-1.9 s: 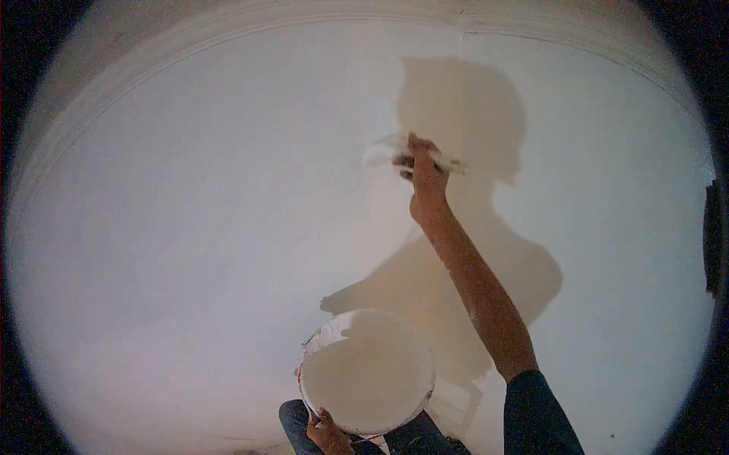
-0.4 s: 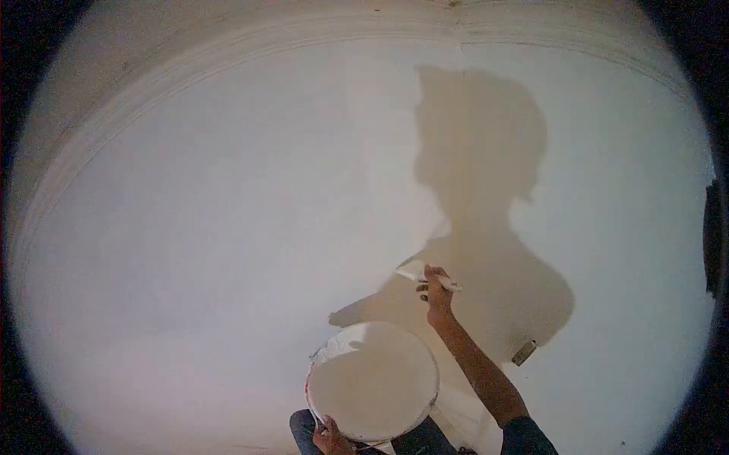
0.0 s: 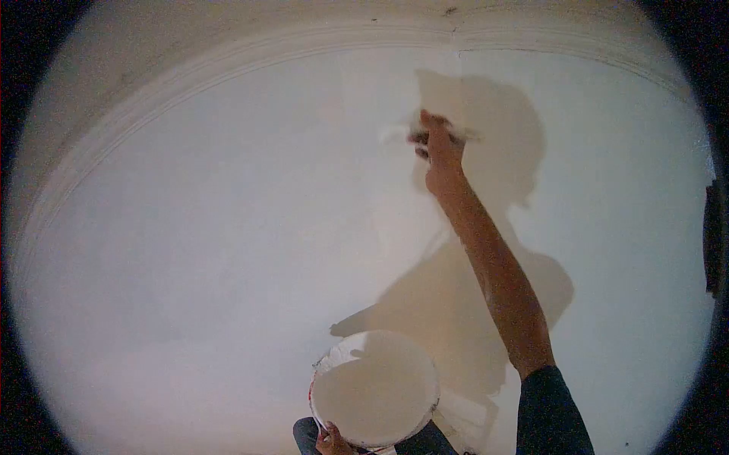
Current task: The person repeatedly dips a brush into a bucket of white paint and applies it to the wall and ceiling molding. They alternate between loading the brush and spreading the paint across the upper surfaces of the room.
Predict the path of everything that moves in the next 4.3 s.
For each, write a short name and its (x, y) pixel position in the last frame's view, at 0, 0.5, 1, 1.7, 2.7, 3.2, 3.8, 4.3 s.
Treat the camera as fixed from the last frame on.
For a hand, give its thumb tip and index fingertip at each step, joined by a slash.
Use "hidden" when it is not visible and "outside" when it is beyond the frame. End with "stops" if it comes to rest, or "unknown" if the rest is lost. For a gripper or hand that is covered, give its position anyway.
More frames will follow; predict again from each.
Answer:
wide white paintbrush: (426, 134) (438, 58) (418, 90) (435, 268) (401, 74) (405, 113) (429, 296) (428, 198)
right hand: (421, 115)/(422, 122) (434, 38)/(432, 44) (415, 73)/(412, 81) (435, 254)/(432, 261) (397, 54)/(393, 65) (407, 104)/(403, 112) (429, 291)/(427, 298) (430, 182)/(429, 187)

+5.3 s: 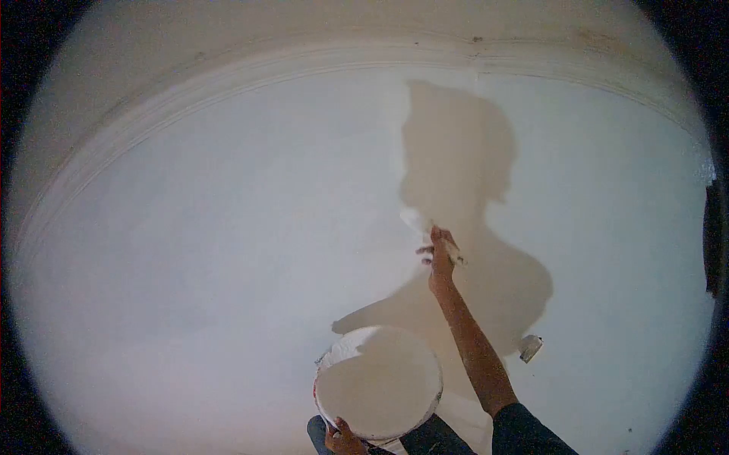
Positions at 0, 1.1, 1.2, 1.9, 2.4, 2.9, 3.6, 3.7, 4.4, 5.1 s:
white paint bucket: (378, 382) (382, 382) (382, 383) (380, 386) (370, 386) (365, 387) (361, 389) (360, 389) (366, 389) (370, 385)
wide white paintbrush: (433, 234) (416, 121) (420, 162) (450, 309) (391, 388) (360, 376) (348, 387) (356, 387) (405, 384) (403, 367)
left hand: (340, 417)/(343, 422) (345, 418)/(329, 422) (343, 419)/(327, 420) (340, 426)/(338, 429) (330, 426)/(333, 425) (330, 427)/(328, 425) (329, 422)/(329, 421) (329, 422)/(329, 422) (334, 422)/(334, 421) (339, 420)/(339, 420)
right hand: (436, 229)/(431, 232) (414, 112)/(407, 118) (420, 155)/(413, 161) (455, 309)/(451, 313) (386, 391)/(380, 384) (357, 377)/(350, 371) (342, 392)/(337, 388) (347, 390)/(342, 385) (416, 388)/(416, 386) (422, 363)/(416, 369)

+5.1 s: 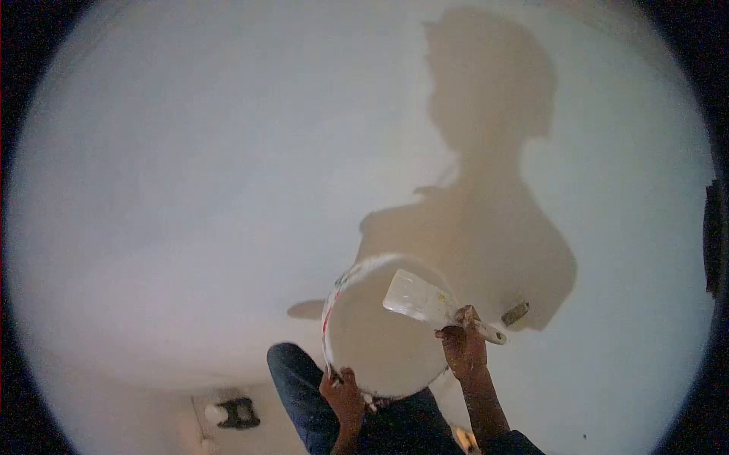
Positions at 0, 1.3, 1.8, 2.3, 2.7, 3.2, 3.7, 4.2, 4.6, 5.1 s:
white paint bucket: (391, 325) (402, 322) stops
wide white paintbrush: (442, 311) outside (480, 107) (474, 137) (492, 34) outside outside outside outside (487, 13)
left hand: (345, 365)/(343, 363) (357, 361)/(354, 361) (353, 358)/(349, 357) (355, 356)/(350, 359) (360, 356)/(357, 360) stops
right hand: (467, 310)/(456, 317) outside (480, 102)/(472, 107) (471, 127)/(467, 131) (483, 18)/(483, 24) outside outside outside outside (479, 6)/(475, 14)

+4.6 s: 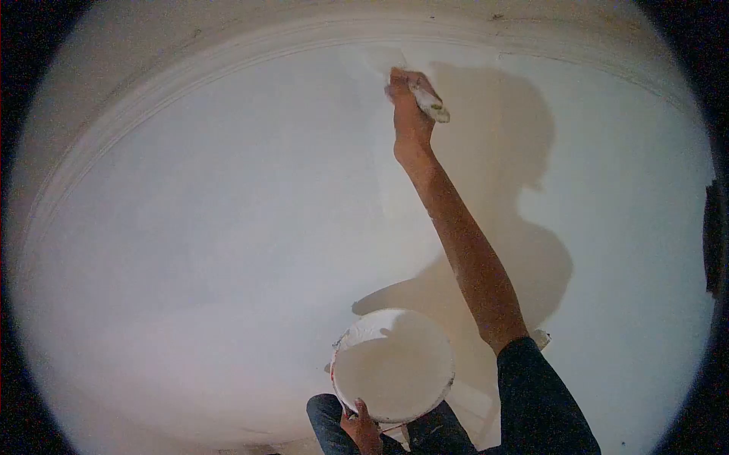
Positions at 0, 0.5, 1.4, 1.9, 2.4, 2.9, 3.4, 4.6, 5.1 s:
wide white paintbrush: (408, 82) (402, 109) (435, 280) (439, 139) (447, 212) (438, 267) (471, 125) (445, 264) (446, 115)
right hand: (395, 74)/(395, 77) (394, 106)/(394, 111) (430, 277)/(430, 283) (426, 132)/(425, 135) (441, 213)/(441, 217) (431, 265)/(432, 269) (463, 109)/(459, 117) (442, 259)/(437, 264) (434, 102)/(433, 118)

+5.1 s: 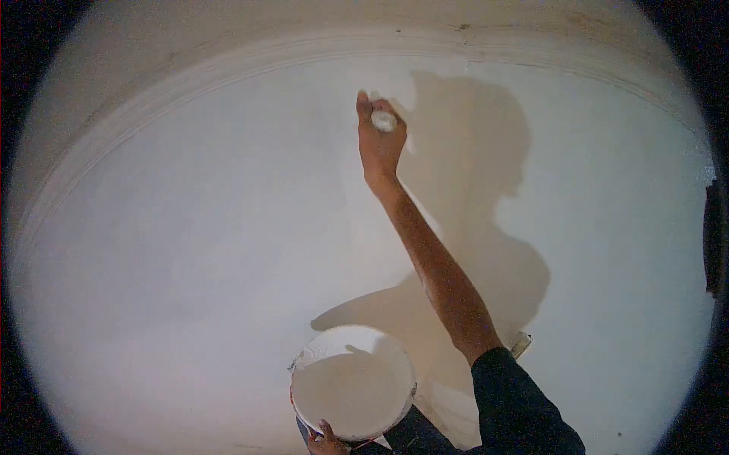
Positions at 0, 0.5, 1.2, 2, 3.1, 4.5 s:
wide white paintbrush: (377, 109) (387, 69) (374, 150) (389, 279) (473, 379) (359, 396)
left hand: (324, 420)/(328, 429) (321, 418)/(310, 418) (322, 418)/(309, 418) (321, 418)/(319, 427) (319, 426)/(306, 431) (309, 429)/(302, 431)
right hand: (362, 97)/(364, 115) (374, 54)/(369, 65) (357, 135)/(354, 148) (384, 280)/(379, 284) (477, 377)/(475, 375) (353, 403)/(355, 394)

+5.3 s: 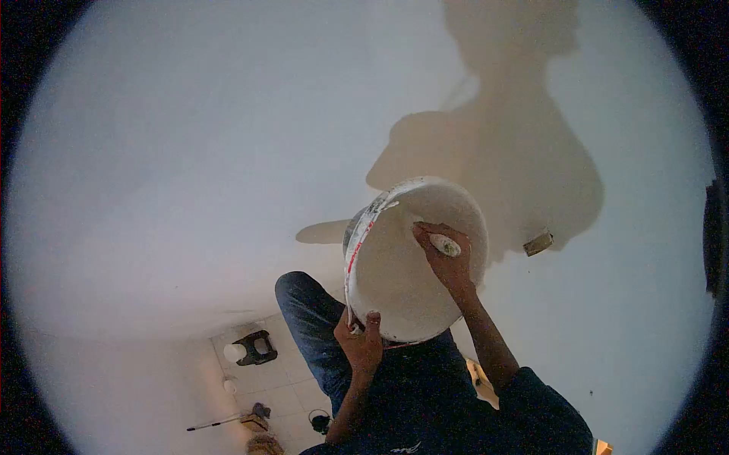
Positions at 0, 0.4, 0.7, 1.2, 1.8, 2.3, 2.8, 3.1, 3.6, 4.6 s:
white paint bucket: (416, 259) (410, 262) (405, 264) (420, 263) (428, 260) (424, 257) (420, 251) (413, 250) (406, 240) (404, 236)
wide white paintbrush: (429, 235) (413, 225) (396, 234) (413, 258) (478, 263) (462, 257) (502, 228) (513, 99) outside outside
left hand: (370, 310)/(360, 303) (368, 308)/(359, 302) (364, 308)/(355, 304) (371, 309)/(364, 304) (379, 307)/(373, 306) (376, 303)/(371, 303) (382, 301)/(366, 301) (376, 297)/(362, 300) (373, 279)/(366, 274) (374, 274)/(374, 278)
right hand: (421, 232)/(423, 228) (402, 224)/(404, 219) (384, 232)/(385, 226) (396, 264)/(406, 266) (493, 273)/(497, 270) (473, 270)/(470, 267) (514, 237)/(523, 245) (519, 103)/(534, 131) outside outside

